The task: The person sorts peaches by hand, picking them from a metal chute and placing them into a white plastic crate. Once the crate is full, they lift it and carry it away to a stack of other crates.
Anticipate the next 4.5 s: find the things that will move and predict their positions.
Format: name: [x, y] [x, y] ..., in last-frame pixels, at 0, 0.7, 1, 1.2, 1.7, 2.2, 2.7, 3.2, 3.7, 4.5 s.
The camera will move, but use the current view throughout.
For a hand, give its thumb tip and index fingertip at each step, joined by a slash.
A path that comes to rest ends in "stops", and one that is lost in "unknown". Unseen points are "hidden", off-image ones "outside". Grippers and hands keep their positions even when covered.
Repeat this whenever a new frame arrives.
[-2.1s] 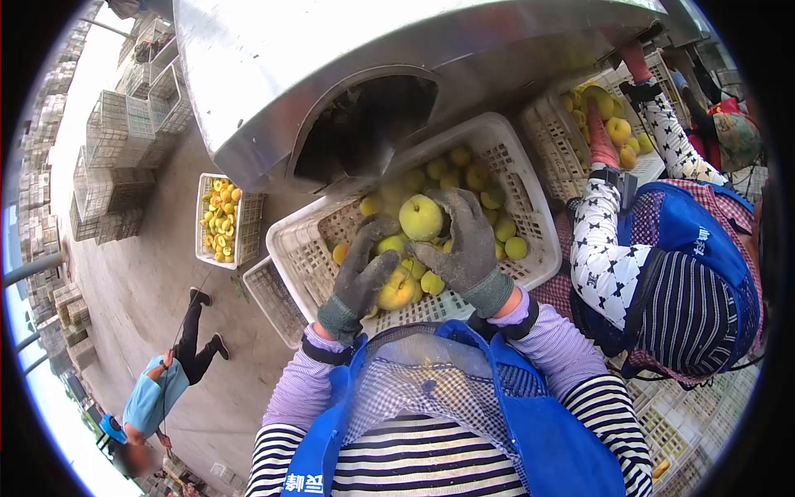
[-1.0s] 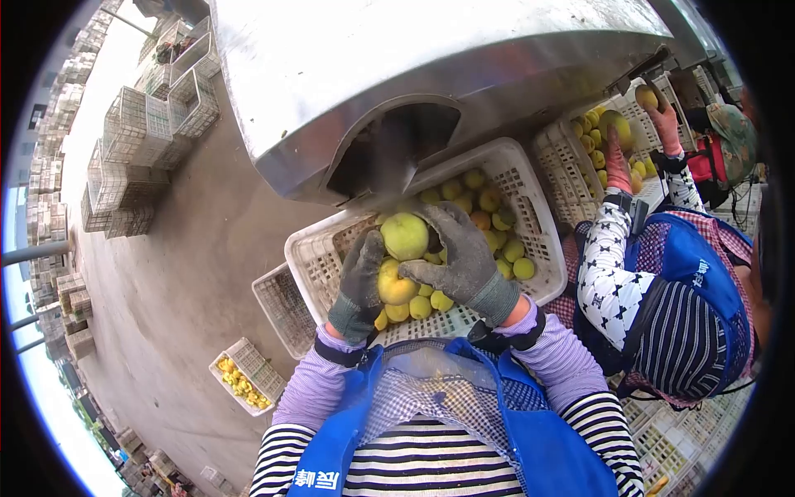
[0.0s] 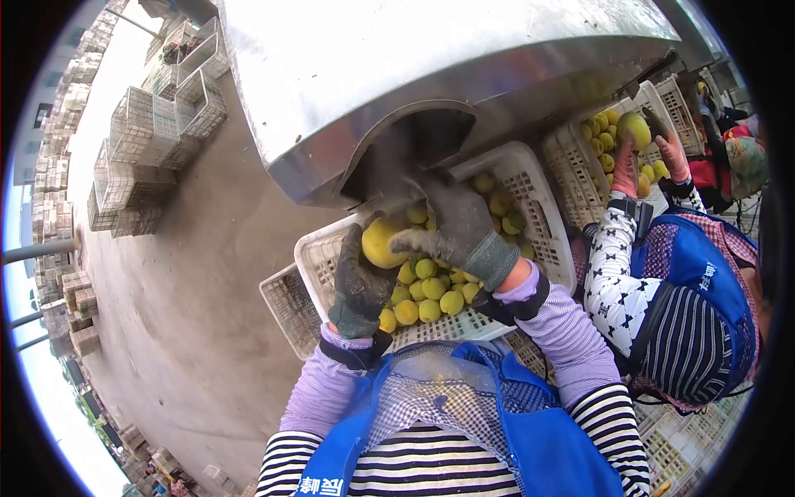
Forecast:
yellow-green peach: hidden hidden hidden [447, 302] [442, 280] [445, 279] [413, 233] hidden hidden hidden
golden yellow peach: hidden hidden hidden hidden hidden [402, 274] [355, 257] [360, 265] [379, 269] [377, 226]
yellow peach: hidden hidden hidden hidden hidden [413, 314] [382, 303] [373, 308] [381, 333] [361, 302]
left hand: [377, 245]/[382, 211] [347, 251]/[358, 244] [411, 289]/[394, 282] [413, 322]/[406, 298] [416, 331]/[405, 306] [392, 282]/[416, 270] [334, 274]/[383, 239] [346, 275]/[370, 255] [349, 275]/[394, 262] [357, 267]/[374, 245]
right hand: [395, 236]/[409, 170] [372, 172]/[393, 126] [401, 221]/[415, 186] [453, 306]/[450, 291] [452, 281]/[437, 268] [457, 256]/[436, 254] [391, 264]/[421, 202] [374, 180]/[392, 146] [380, 305]/[381, 235] [368, 253]/[385, 199]

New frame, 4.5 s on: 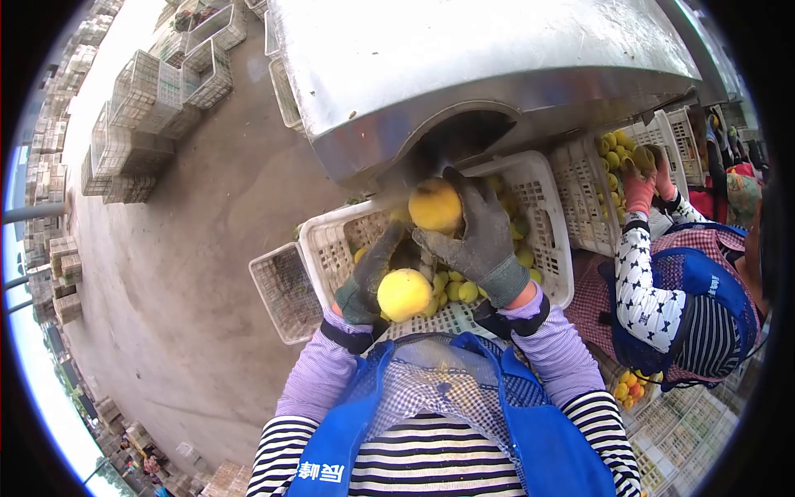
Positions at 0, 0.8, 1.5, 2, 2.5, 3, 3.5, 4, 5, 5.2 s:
yellow peach: [404, 294] [442, 260] [436, 207] hidden hidden hidden hidden hidden hidden hidden
blushed yellow-green peach: hidden hidden hidden hidden [451, 292] [481, 264] [457, 281] [448, 172] hidden hidden
green peach with leaf: hidden hidden hidden hidden hidden [419, 254] [413, 278] [409, 237] [457, 259] [473, 267]
yellow-green peach: hidden hidden hidden hidden hidden [429, 276] [429, 312] [421, 284] [429, 298] [448, 315]
left hand: [404, 252]/[422, 229] [413, 237]/[436, 222] [407, 244]/[406, 218] [413, 256]/[394, 255] [453, 279]/[431, 259] [426, 254]/[432, 250] [386, 283]/[440, 257] [408, 251]/[426, 217] [428, 251]/[449, 230] [444, 260]/[467, 240]
right hand: [421, 236]/[448, 175] [442, 295]/[454, 223] [425, 231]/[458, 180] [445, 253]/[456, 231] [449, 301]/[452, 280] [472, 285]/[475, 244] [451, 308]/[470, 252] [440, 184]/[462, 150] [492, 259]/[476, 228] [496, 267]/[494, 248]

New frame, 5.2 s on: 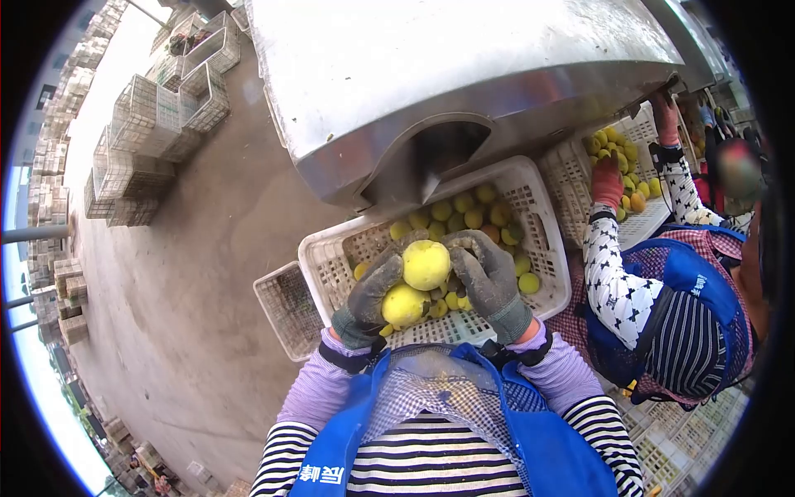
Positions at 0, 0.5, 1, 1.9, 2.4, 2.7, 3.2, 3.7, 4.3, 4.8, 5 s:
green peach with leaf: [426, 265] [403, 243] hidden hidden hidden hidden hidden hidden hidden hidden hidden
yellow-green peach: [405, 306] [393, 290] [376, 259] [421, 197] hidden hidden hidden hidden hidden hidden hidden
yellow-green peach: hidden hidden hidden hidden hidden [417, 299] [429, 285] [426, 302] [407, 331] hidden hidden
orange-yellow peach: [361, 271] [361, 271] [361, 271] [361, 271] [361, 271] [361, 271] [375, 273] [369, 283] [367, 329] [367, 313] [367, 320]
yellow-green peach: hidden hidden hidden hidden hidden hidden hidden [383, 312] [384, 373] [380, 356] [380, 356]
left hand: [395, 259]/[421, 242] [391, 260]/[383, 233] [387, 262]/[367, 225] [391, 206]/[404, 194] [381, 260]/[357, 258] [391, 276]/[366, 271] [386, 281]/[364, 270] [375, 290]/[369, 284] [365, 338]/[381, 300] [367, 323]/[377, 291] [384, 334]/[366, 287]
right hand: [447, 264]/[448, 248] [395, 266]/[417, 223] [379, 197]/[397, 163] [413, 217]/[439, 169] [424, 182]/[431, 167] [422, 301]/[420, 284] [425, 297]/[422, 277] [428, 315]/[426, 282] [400, 352]/[416, 305] [374, 239]/[390, 214] [376, 260]/[393, 221]

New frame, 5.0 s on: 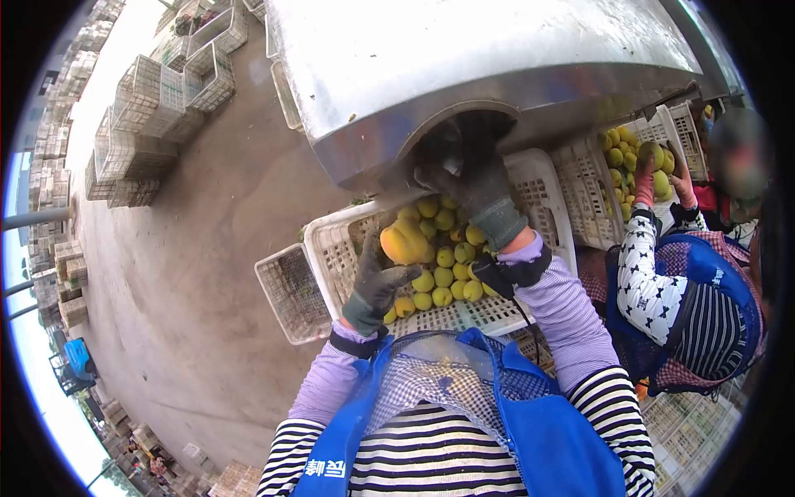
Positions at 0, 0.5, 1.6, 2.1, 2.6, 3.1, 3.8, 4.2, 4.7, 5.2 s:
orange-yellow peach: [404, 241] [498, 226] hidden hidden hidden hidden hidden hidden hidden hidden
blemished yellow peach: hidden hidden hidden hidden [436, 245] [434, 169] hidden hidden hidden hidden
creased yellow-green peach: hidden hidden hidden [403, 264] [398, 242] [383, 219] [433, 219] [437, 164] hidden hidden
large green peach: hidden hidden hidden hidden [407, 280] [403, 261] [426, 263] [436, 223] [398, 191] [420, 230]
left hand: [418, 271]/[396, 215] [427, 238]/[430, 208] [423, 247]/[393, 233] [391, 239]/[383, 244] [377, 241]/[406, 227] [358, 225]/[404, 208] [398, 227]/[417, 201] [410, 160]/[436, 159] [408, 180]/[391, 140] [377, 205]/[414, 194]
right hand: [413, 177]/[434, 137] [446, 269]/[452, 201] [447, 258]/[451, 250] [422, 260]/[429, 241] [451, 262]/[451, 222] [432, 185]/[452, 145] [437, 252]/[440, 184] [446, 201]/[458, 138] [385, 96]/[404, 79] [415, 262]/[418, 194]

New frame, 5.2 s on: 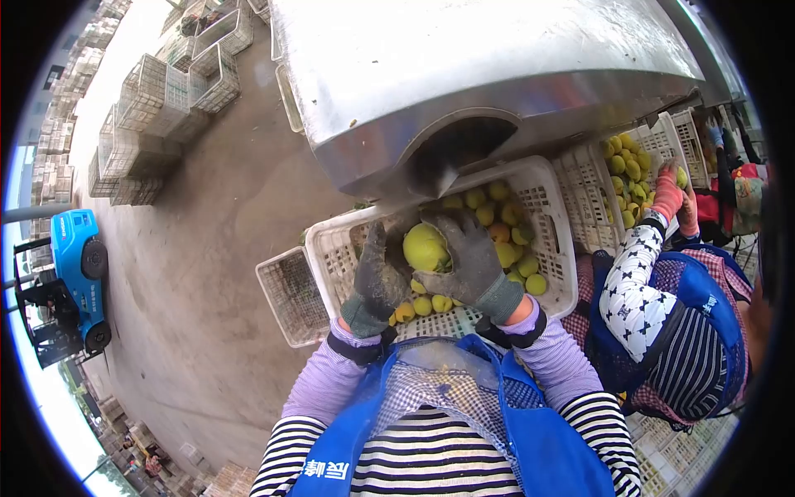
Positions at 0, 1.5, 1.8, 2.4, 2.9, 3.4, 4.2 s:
pale yellow peach: hidden hidden hidden hidden [445, 269] [431, 154] hidden
yellow peach: hidden hidden hidden [411, 252] [406, 272] [397, 249] [471, 202]
green peach: hidden hidden hidden [411, 274] [421, 305] [413, 288] [452, 261]
left hand: [383, 223]/[419, 211] [401, 274]/[400, 276] [401, 263]/[396, 264] [405, 250]/[413, 243] [384, 281]/[422, 258] [380, 266]/[405, 250] [444, 221]/[443, 213]
right hand: [419, 277]/[423, 212] [473, 254]/[474, 247] [455, 235]/[453, 221] [425, 245]/[423, 225] [448, 292]/[456, 246] [423, 167]/[448, 139] [458, 234]/[485, 170]

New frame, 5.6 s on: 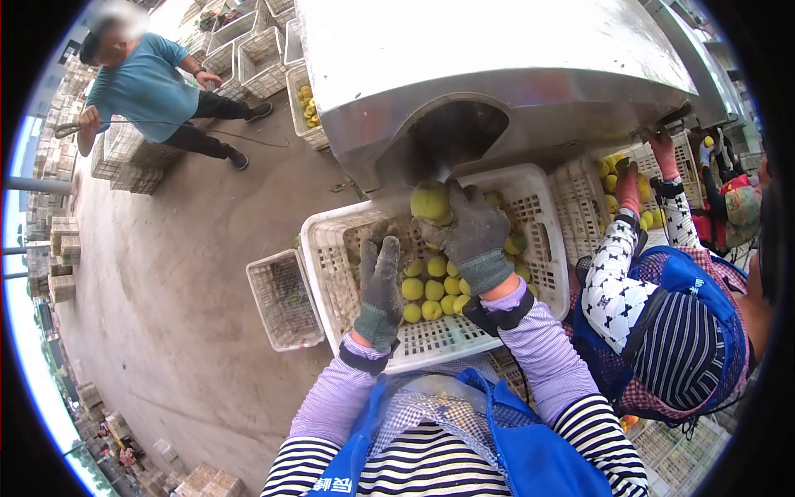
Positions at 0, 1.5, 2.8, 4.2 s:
yellow-green peach: hidden [388, 248] [420, 239] hidden
yellow-green peach: hidden [404, 285] [402, 281] [435, 191]
left hand: [390, 240]/[390, 224] [383, 257]/[400, 238] [399, 249]/[405, 237] [400, 206]/[409, 193]
right hand: [418, 223]/[448, 187] [414, 271]/[440, 226] [410, 265]/[435, 215] [430, 216]/[455, 172]

